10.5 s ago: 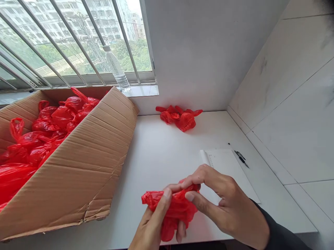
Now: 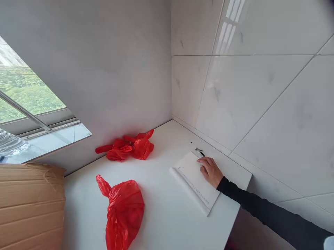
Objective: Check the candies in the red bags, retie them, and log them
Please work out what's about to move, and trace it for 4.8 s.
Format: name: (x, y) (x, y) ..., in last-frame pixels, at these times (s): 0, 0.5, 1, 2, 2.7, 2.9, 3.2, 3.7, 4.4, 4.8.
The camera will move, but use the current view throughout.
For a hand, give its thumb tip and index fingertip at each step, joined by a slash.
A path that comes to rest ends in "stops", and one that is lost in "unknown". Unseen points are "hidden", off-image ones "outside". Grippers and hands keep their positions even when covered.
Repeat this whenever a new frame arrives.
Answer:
large red plastic candy bag: (124, 212) (124, 212) (103, 234) (108, 233) stops
black and clear pen: (201, 153) (197, 152) (197, 154) (204, 171) (192, 188) stops
white notepad: (196, 182) (196, 182) (196, 182) (203, 218) stops
right hand: (203, 166)/(197, 162) (203, 157)/(200, 153) (199, 159)/(199, 156) (193, 177)/(196, 177) (183, 200)/(183, 200) stops

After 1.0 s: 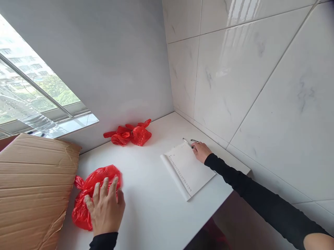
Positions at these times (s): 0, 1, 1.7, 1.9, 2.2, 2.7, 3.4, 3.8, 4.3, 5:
black and clear pen: (189, 144) (182, 157) (172, 172) stops
white notepad: (188, 170) (183, 202) (179, 200) stops
left hand: (120, 190)/(116, 179) (155, 206)/(146, 189) (157, 204)/(148, 186) stops
right hand: (191, 149)/(191, 147) (172, 163)/(176, 163) (163, 182)/(162, 182) stops

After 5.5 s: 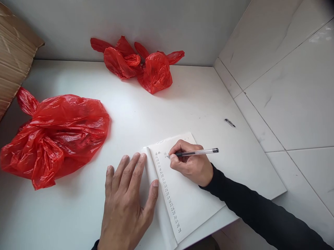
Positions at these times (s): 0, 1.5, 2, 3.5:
black and clear pen: (193, 153) (198, 150) (214, 139) (208, 134)
left hand: (152, 183)/(146, 156) (152, 182)/(146, 156) (151, 182)/(144, 156) (55, 170)/(13, 156)
right hand: (174, 159)/(172, 159) (175, 155)/(175, 156) (204, 130)/(204, 118) (209, 137)/(205, 120)

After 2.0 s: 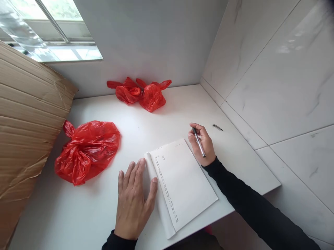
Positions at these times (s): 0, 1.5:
left hand: (153, 180)/(146, 159) (88, 172)/(66, 164)
right hand: (190, 135)/(191, 126) (201, 141)/(195, 128)

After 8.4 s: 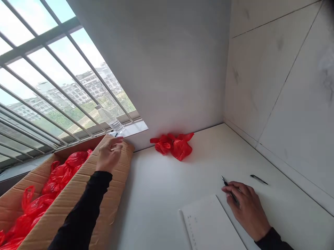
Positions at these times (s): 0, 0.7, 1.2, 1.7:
small knotted red candy bag: (163, 144) (161, 157) (154, 213) outside
black and clear pen: (230, 191) (232, 189) (233, 194) (244, 206)
left hand: (132, 144)/(128, 140) (161, 166)/(159, 164) (151, 211)/(150, 206) outside
right hand: (229, 194)/(224, 190) (231, 192)/(225, 189) (235, 194)/(228, 189) outside/(172, 241)

